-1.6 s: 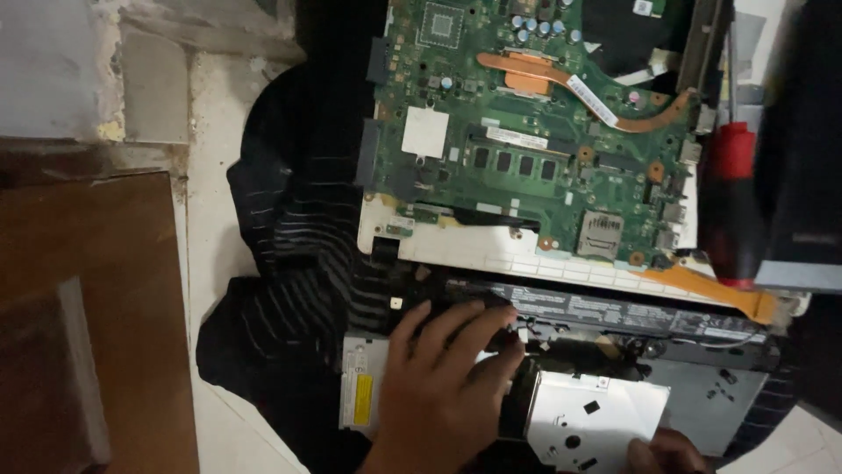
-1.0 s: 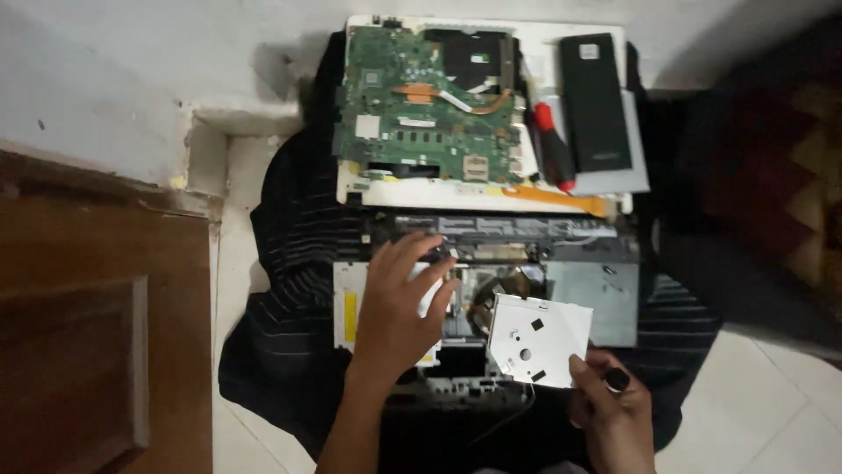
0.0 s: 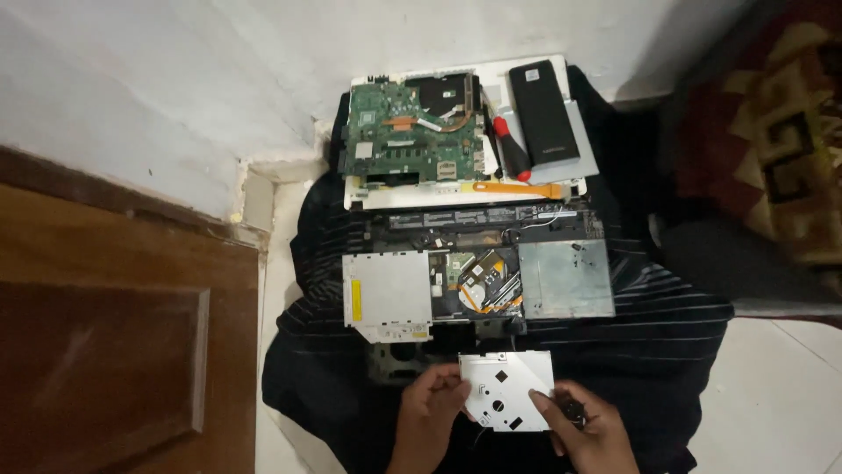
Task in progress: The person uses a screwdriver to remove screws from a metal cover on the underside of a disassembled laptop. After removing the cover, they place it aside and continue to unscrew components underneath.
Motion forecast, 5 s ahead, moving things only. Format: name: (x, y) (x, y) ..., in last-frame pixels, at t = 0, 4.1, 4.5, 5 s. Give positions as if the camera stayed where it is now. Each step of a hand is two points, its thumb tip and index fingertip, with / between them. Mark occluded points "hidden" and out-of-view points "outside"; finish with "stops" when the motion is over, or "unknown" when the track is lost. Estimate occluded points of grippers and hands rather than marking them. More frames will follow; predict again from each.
silver metal cover plate with holes: (507, 390) (456, 147) stops
black screwdriver with silver collar: (571, 409) (666, 362) (669, 368) (673, 368)
right hand: (535, 396)/(539, 414) (655, 340)/(664, 354) stops

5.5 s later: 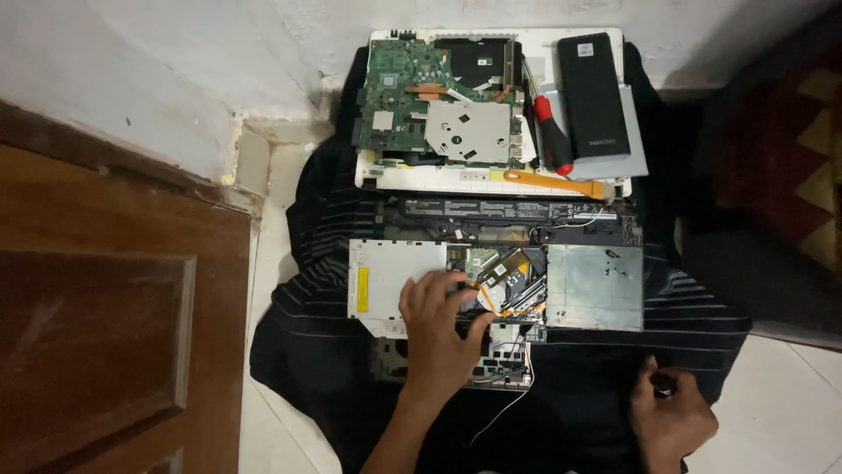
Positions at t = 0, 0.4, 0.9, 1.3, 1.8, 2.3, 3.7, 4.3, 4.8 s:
black screwdriver with silver collar: (663, 386) (661, 384) (661, 385) (663, 383) hidden hidden (598, 353) (583, 334) (635, 352)
left hand: (493, 316)/(476, 302) (493, 314)/(480, 303) (493, 314)/(481, 302) (494, 315)/(477, 299) (516, 320)/(513, 293) (511, 308)/(502, 290) (513, 323)/(509, 282) (511, 315)/(509, 277) (510, 317)/(508, 279)
right hand: (652, 357)/(659, 374) (652, 357)/(658, 374) (650, 356)/(657, 374) (651, 356)/(658, 373) (648, 358)/(654, 374) (642, 361)/(652, 375) (568, 342)/(576, 333) (549, 326)/(580, 325) (602, 343)/(617, 334)

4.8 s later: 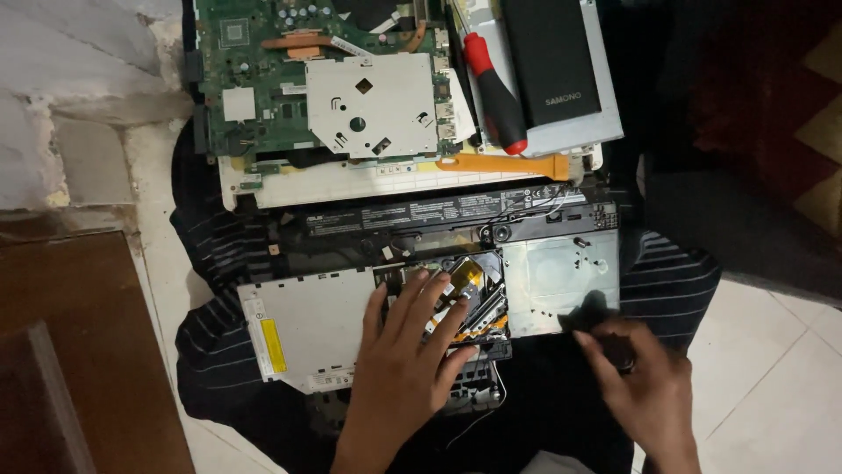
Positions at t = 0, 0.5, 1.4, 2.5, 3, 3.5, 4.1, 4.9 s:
black screwdriver with silver collar: (618, 353) (642, 377) (628, 376) (635, 381) (633, 377) (643, 357) (617, 337) (577, 324)
left hand: (474, 349)/(465, 305) (554, 368)/(517, 311) (608, 381)/(580, 293) (636, 363)/(609, 299) (626, 370)/(602, 306) (528, 328)/(494, 279) (510, 322)/(493, 294) (500, 323)/(484, 296)
right hand: (580, 345)/(596, 332) (606, 357)/(621, 346) (609, 364)/(615, 358) (614, 362)/(621, 359) (614, 355)/(623, 356) (625, 336)/(628, 344) (624, 358)/(622, 323) (568, 335)/(568, 309)

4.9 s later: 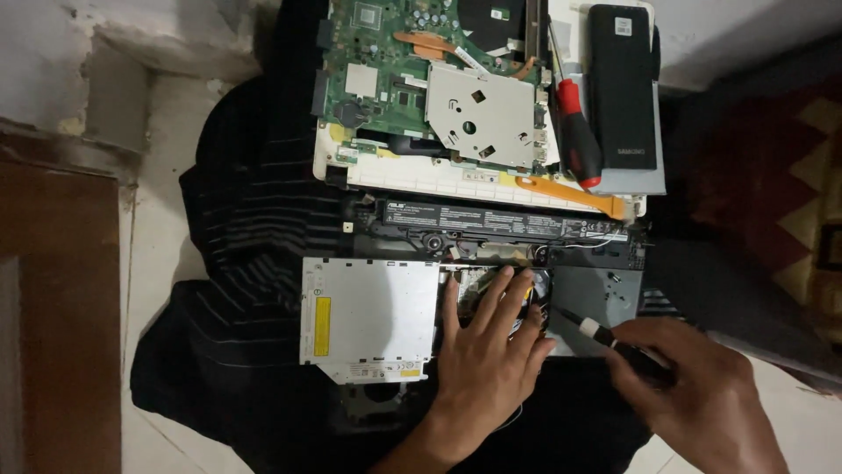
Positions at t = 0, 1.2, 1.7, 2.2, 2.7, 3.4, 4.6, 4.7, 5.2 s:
black screwdriver with silver collar: (624, 350) (602, 321) (607, 329) (613, 331) (615, 335) (619, 329) (626, 331) (635, 332) (631, 356)
left hand: (556, 340)/(538, 314) (568, 342)/(546, 319) (573, 352)/(547, 329) (573, 359)/(546, 329) (572, 360)/(544, 325) (571, 360)/(543, 325) (573, 362)/(549, 326) (574, 363)/(548, 328) (578, 371)/(550, 335)
right hand: (614, 359)/(617, 336) (602, 354)/(627, 333) (595, 345)/(622, 332) (605, 355)/(632, 322) (615, 355)/(617, 322) (608, 354)/(623, 314) (612, 353)/(631, 312) (627, 351)/(624, 318) (627, 376)/(634, 332)

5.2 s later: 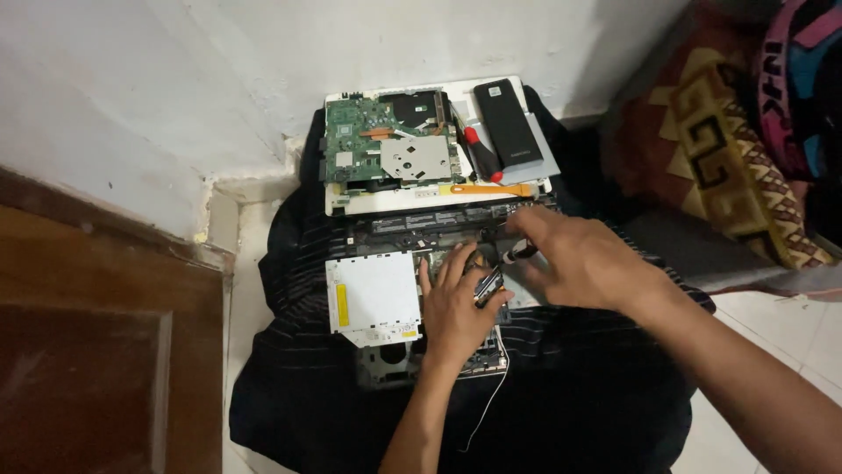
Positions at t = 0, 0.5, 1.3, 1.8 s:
left hand: (514, 292)/(490, 274) (510, 294)/(489, 278) (486, 281)/(489, 278) (486, 279)/(485, 280)
right hand: (518, 264)/(516, 237) (510, 261)/(505, 235) (500, 266)/(502, 235) (510, 271)/(494, 227)

